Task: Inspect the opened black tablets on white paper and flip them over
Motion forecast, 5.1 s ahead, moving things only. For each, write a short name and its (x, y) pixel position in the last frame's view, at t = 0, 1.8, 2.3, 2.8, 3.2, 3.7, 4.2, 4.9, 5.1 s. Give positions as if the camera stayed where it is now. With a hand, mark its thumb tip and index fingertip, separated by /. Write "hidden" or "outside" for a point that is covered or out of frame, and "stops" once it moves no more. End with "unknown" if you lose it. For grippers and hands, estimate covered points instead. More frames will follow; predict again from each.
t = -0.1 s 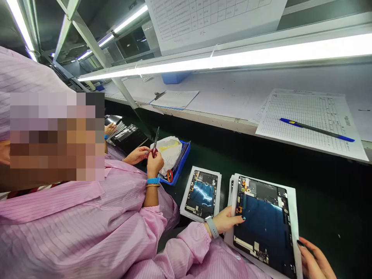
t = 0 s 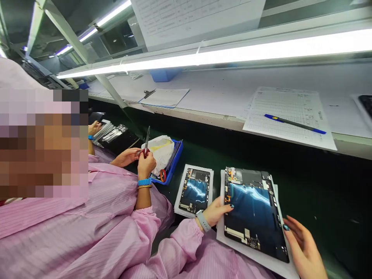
opened black tablet on white paper: (254, 213) hidden hidden hidden (365, 260) (369, 235) (323, 219) (296, 212) (295, 213)
left hand: (236, 208)/(236, 201) (223, 206)/(223, 212) (228, 218)/(230, 218) (219, 212)/(224, 214) (211, 199)/(218, 198) (214, 188)/(223, 195) (209, 183)/(222, 188) (212, 180)/(228, 187) (213, 180)/(229, 186)
right hand: (287, 227)/(286, 219) (290, 221)/(277, 211) (295, 206)/(292, 187) (279, 214)/(279, 192) (269, 247)/(255, 232) (279, 238)/(272, 218) (275, 233)/(269, 238) (273, 233)/(264, 231) (276, 232)/(267, 233)

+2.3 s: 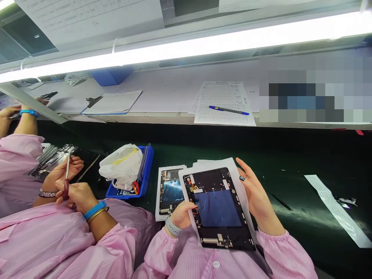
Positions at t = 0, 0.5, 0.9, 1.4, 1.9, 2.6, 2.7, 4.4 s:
opened black tablet on white paper: (216, 208) (208, 204) (203, 203) (203, 192) (205, 191) (205, 189) (206, 190) (207, 196)
left hand: (198, 205)/(200, 204) (192, 202)/(196, 202) (183, 192)/(188, 190) (181, 183)/(189, 186) (177, 179)/(188, 180) (179, 176)/(192, 177) (179, 175)/(193, 176) unknown
right hand: (239, 175)/(236, 160) (232, 185)/(231, 167) (229, 215)/(220, 207) (234, 205)/(229, 190) (230, 203)/(227, 208) (229, 203)/(223, 204) (229, 201)/(225, 205) (231, 195)/(245, 202)

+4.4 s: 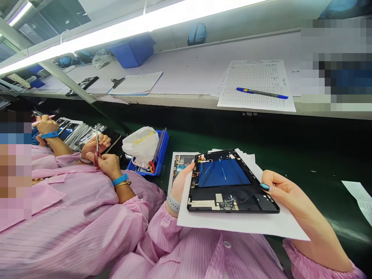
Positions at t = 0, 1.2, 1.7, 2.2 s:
opened black tablet on white paper: (227, 181) (224, 201) (239, 180) (246, 209)
right hand: (257, 182)/(272, 192) (229, 211)/(223, 198) (242, 196)/(239, 195) (253, 202)/(243, 195)

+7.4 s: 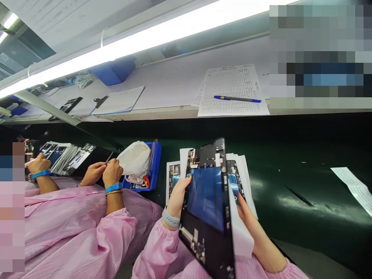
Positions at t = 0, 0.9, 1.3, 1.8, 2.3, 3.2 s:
opened black tablet on white paper: (207, 201) (214, 201) (208, 191) (210, 192) (215, 197) (221, 205)
left hand: (187, 174)/(189, 175) (157, 169)/(154, 168) (185, 188)/(189, 190) (184, 181)/(195, 183) (186, 183)/(197, 185) (187, 183)/(195, 190)
right hand: (239, 189)/(220, 197) (243, 199)/(246, 175) (239, 208)/(233, 194) (242, 209)/(236, 193) (242, 202)/(240, 182) (254, 217)/(251, 200)

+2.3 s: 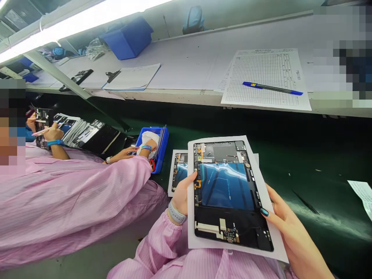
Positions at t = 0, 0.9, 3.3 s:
opened black tablet on white paper: (227, 191) (233, 200) (243, 208)
left hand: (198, 173)/(209, 177) (198, 174)/(207, 181) (209, 193)/(211, 177)
right hand: (260, 202)/(256, 181) (270, 218)/(265, 201) (270, 230)/(265, 209)

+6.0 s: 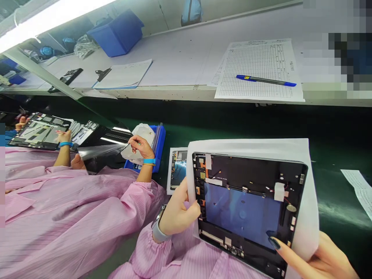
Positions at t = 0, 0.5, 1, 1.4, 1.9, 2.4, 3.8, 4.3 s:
opened black tablet on white paper: (244, 211) (240, 208) (234, 207) (231, 206) (227, 205) (227, 204) (221, 213) (223, 216)
left hand: (200, 201)/(204, 181) (200, 199)/(203, 184) (201, 198)/(202, 179) (200, 194)/(198, 173) (191, 186)/(192, 169) (192, 186)/(192, 169) (184, 190)/(176, 168) (181, 194)/(172, 172)

